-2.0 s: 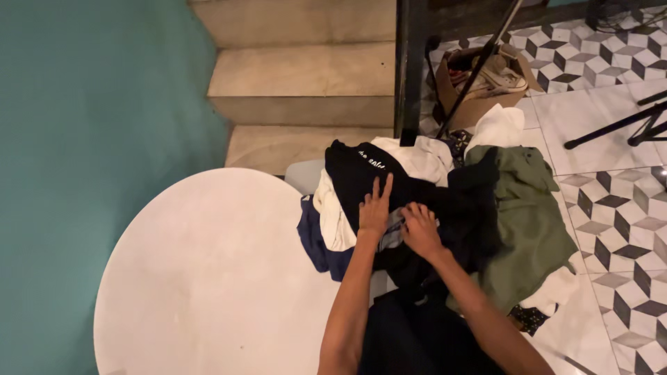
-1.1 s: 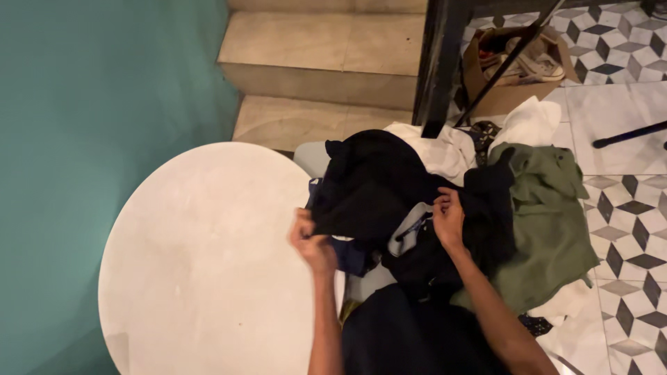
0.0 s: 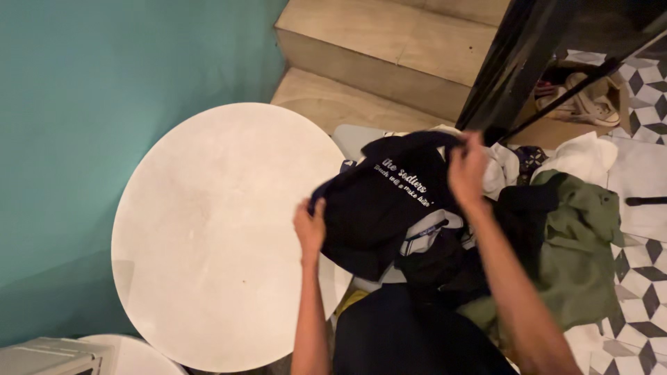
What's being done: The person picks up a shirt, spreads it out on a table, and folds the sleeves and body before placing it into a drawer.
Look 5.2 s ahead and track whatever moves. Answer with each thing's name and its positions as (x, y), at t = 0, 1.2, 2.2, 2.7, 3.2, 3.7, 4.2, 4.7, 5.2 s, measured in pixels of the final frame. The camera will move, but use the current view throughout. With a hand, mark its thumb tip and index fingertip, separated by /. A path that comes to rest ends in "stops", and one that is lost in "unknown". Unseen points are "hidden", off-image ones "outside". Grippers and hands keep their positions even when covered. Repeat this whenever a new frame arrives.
black long-sleeve shirt with white lettering: (384, 203) (309, 194) (137, 196) (208, 163) (195, 149) (143, 189) (108, 214) (124, 299) (205, 202)
left hand: (321, 197)/(310, 197) (324, 187)/(321, 166) outside (96, 271)/(86, 233) (132, 227)/(133, 187) outside outside outside (36, 179)/outside
right hand: (456, 149)/(458, 138) (313, 202)/(295, 168) (306, 54)/(316, 53) (167, 43)/(148, 35) (130, 32)/(143, 39) (199, 80)/(191, 48) (276, 64)/(276, 57) (292, 106)/(293, 106) (236, 39)/(235, 28)

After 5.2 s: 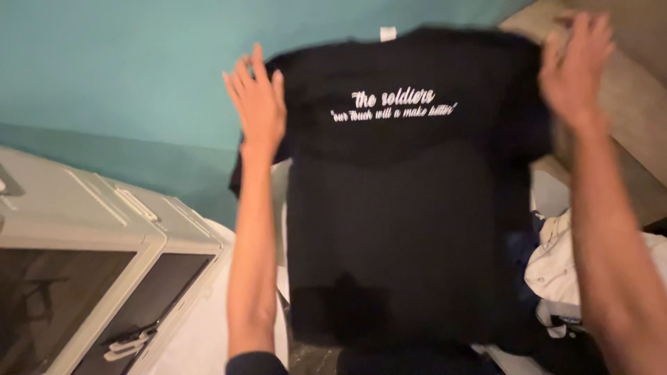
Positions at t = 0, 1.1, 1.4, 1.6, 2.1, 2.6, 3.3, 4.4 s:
black long-sleeve shirt with white lettering: (401, 182) (393, 210) (391, 208) (393, 206) (391, 224) (387, 194) (391, 184) (390, 177)
left hand: (279, 72)/(257, 45) (340, 290)/(323, 266) (322, 300)/(301, 287) (319, 302)/(306, 301) (308, 324)/(298, 316) (294, 219)/(289, 210) (319, 212)/(307, 206) (305, 191)/(300, 194)
right hand: (554, 42)/(564, 29) (464, 303)/(484, 282) (479, 302)/(493, 299) (488, 302)/(492, 302) (506, 323)/(497, 316) (495, 211)/(492, 200) (465, 207)/(476, 208) (480, 190)/(482, 185)

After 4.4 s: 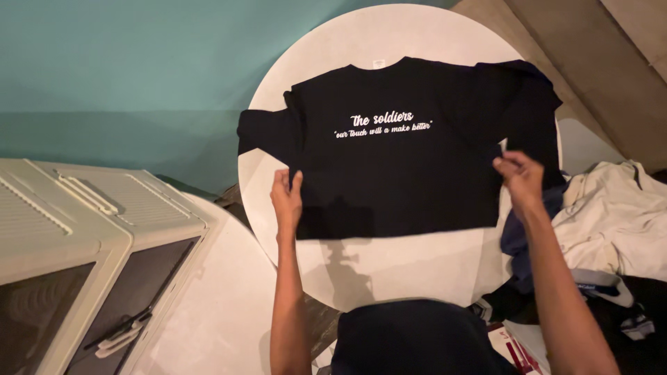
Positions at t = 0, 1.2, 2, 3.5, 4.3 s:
black long-sleeve shirt with white lettering: (394, 152) (392, 154) (393, 177) (386, 171) (387, 176)
left hand: (298, 173)/(292, 176) (306, 227)/(299, 225) (310, 260)/(303, 259) (367, 206)/(365, 195) (352, 221)/(331, 198)
right hand: (496, 162)/(498, 157) (488, 212)/(492, 209) (498, 240)/(506, 229) (452, 211)/(455, 193) (444, 210)/(453, 185)

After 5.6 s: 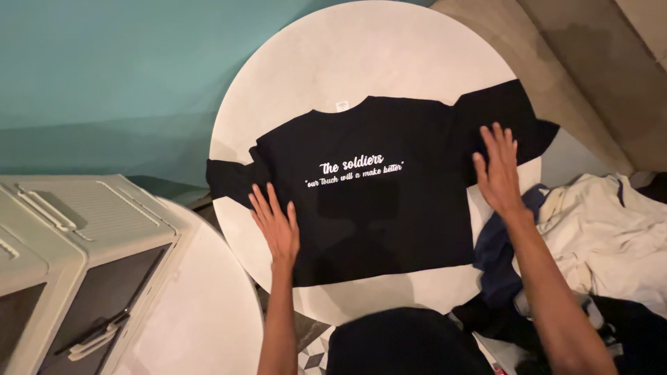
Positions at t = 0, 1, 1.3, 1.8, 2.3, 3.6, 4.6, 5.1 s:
black long-sleeve shirt with white lettering: (370, 193) (370, 170) (369, 168) (360, 161) (353, 174) (345, 189) (357, 181) (359, 184)
left hand: (289, 204)/(270, 186) (283, 169)/(255, 153) (304, 148)/(287, 127) (315, 189)/(311, 172) (325, 221)/(303, 197) (179, 240)/(171, 245) (222, 160)/(217, 161) (198, 240)/(188, 230)
right hand: (478, 157)/(487, 130) (477, 129)/(494, 101) (436, 119)/(439, 95) (410, 165)/(413, 143) (400, 205)/(407, 178) (278, 276)/(275, 261) (266, 279)/(279, 253) (293, 275)/(278, 255)

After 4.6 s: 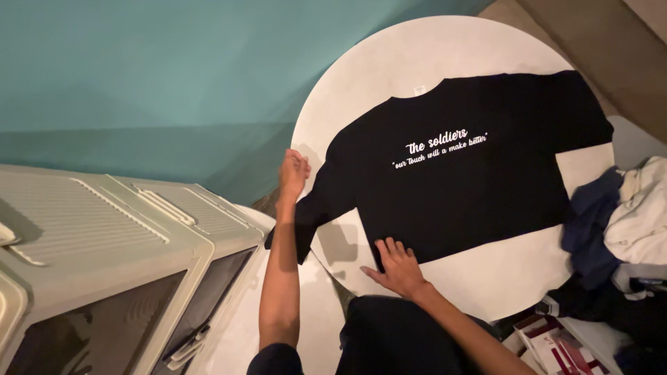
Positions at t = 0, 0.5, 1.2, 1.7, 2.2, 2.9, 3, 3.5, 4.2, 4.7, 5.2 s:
black long-sleeve shirt with white lettering: (450, 170) (450, 173) (487, 165) (489, 162) (495, 157) (495, 148) (497, 148) (493, 152) (487, 158) (479, 161) (484, 153)
left hand: (309, 160)/(303, 161) (290, 236)/(276, 228) (405, 105)/(394, 122) (502, 116)/(488, 103) (471, 109)/(459, 99) (565, 81)/(549, 72) (588, 68)/(569, 62) (553, 85)/(533, 76) (375, 109)/(373, 112) (371, 115)/(363, 111) (409, 140)/(404, 128)
right hand: (367, 268)/(378, 243) (389, 265)/(371, 246) (431, 237)/(436, 229) (461, 223)/(463, 223) (459, 227)/(464, 221) (458, 223)/(460, 221) (460, 223)/(459, 213) (463, 225)/(472, 217) (451, 252)/(460, 261) (428, 266)/(437, 277) (536, 155)/(542, 149)

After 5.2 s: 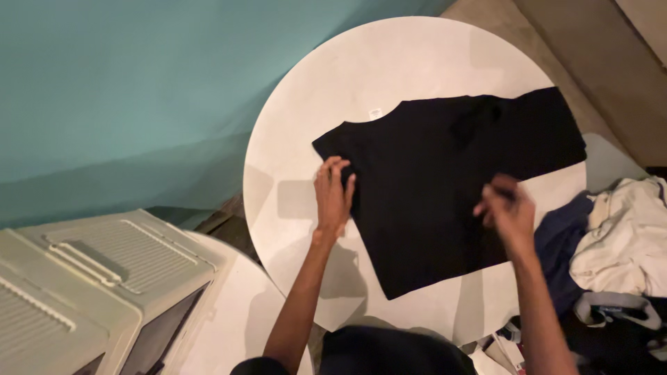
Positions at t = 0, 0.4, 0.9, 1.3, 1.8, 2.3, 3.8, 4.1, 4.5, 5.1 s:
left hand: (352, 173)/(344, 161) (379, 192)/(370, 172) (379, 190)/(367, 170) (380, 193)/(367, 170) (332, 147)/(325, 128) (328, 139)/(321, 134) (325, 143)/(319, 142) (324, 145)/(314, 144) (318, 145)/(308, 136) (317, 145)/(307, 137)
right hand: (487, 189)/(495, 180) (507, 121)/(508, 103) (574, 133)/(580, 136) (594, 132)/(590, 142) (566, 147)/(575, 148) (489, 213)/(492, 214) (376, 293)/(377, 277) (377, 284)/(377, 271) (457, 170)/(470, 140) (473, 147)/(486, 132)

